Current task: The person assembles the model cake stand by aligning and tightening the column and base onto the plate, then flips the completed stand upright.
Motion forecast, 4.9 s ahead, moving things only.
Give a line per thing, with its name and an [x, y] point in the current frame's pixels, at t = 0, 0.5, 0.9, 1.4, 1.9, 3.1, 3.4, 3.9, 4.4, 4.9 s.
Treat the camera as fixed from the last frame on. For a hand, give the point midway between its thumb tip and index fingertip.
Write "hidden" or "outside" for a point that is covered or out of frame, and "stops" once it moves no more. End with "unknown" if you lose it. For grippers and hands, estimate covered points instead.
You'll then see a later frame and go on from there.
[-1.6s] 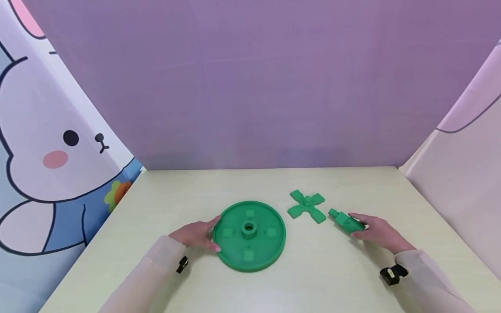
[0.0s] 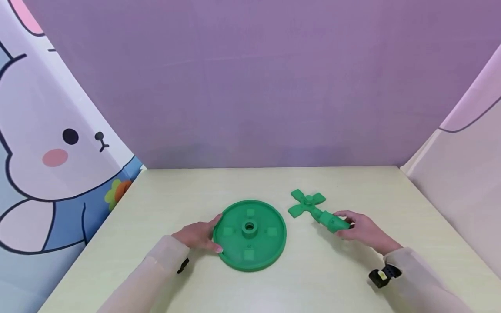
green threaded column: [333, 223] [317, 225] [305, 224] [291, 223] [273, 225] [257, 214] [253, 215] [251, 218] stops
right hand: [333, 226] [319, 227] [305, 226] [291, 227] [275, 225] [251, 211] stops

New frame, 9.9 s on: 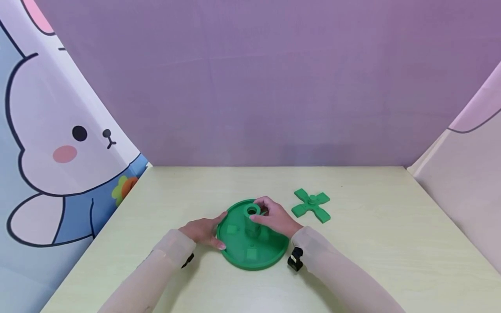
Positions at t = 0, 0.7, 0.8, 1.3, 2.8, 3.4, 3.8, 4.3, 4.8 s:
right hand: [250, 210] [250, 210] [250, 211] [250, 211] [248, 211] [248, 212] [248, 212] [251, 211] [290, 201]

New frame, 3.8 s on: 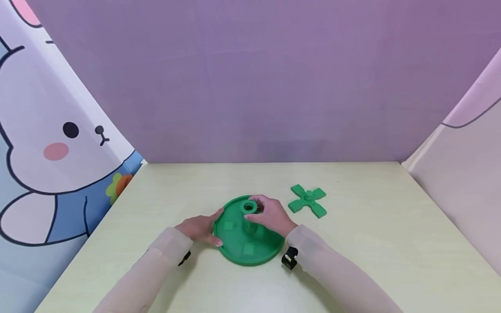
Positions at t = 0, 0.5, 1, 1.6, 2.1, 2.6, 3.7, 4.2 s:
right hand: [245, 209] [248, 208] [287, 197] [312, 202] [313, 207] stops

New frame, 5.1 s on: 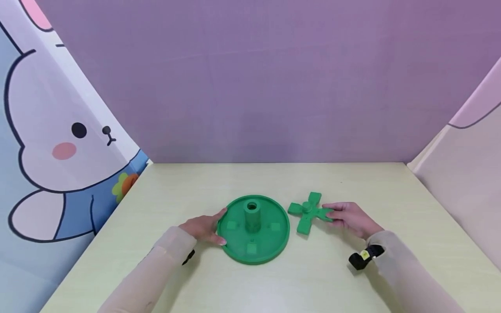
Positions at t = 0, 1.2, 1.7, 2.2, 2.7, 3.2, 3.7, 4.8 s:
green cross-shaped base: [310, 211] [297, 182] [277, 182] [259, 183] [253, 188] [254, 192] [254, 193] [249, 199]
right hand: [323, 211] [311, 188] [291, 186] [272, 188] [267, 193] [268, 195] [268, 197] [261, 201]

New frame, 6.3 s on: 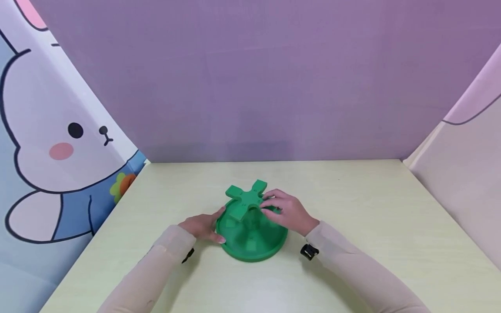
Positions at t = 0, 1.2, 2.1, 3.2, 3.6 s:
right hand: [260, 211] [255, 197] [252, 203] [251, 200] [252, 205]

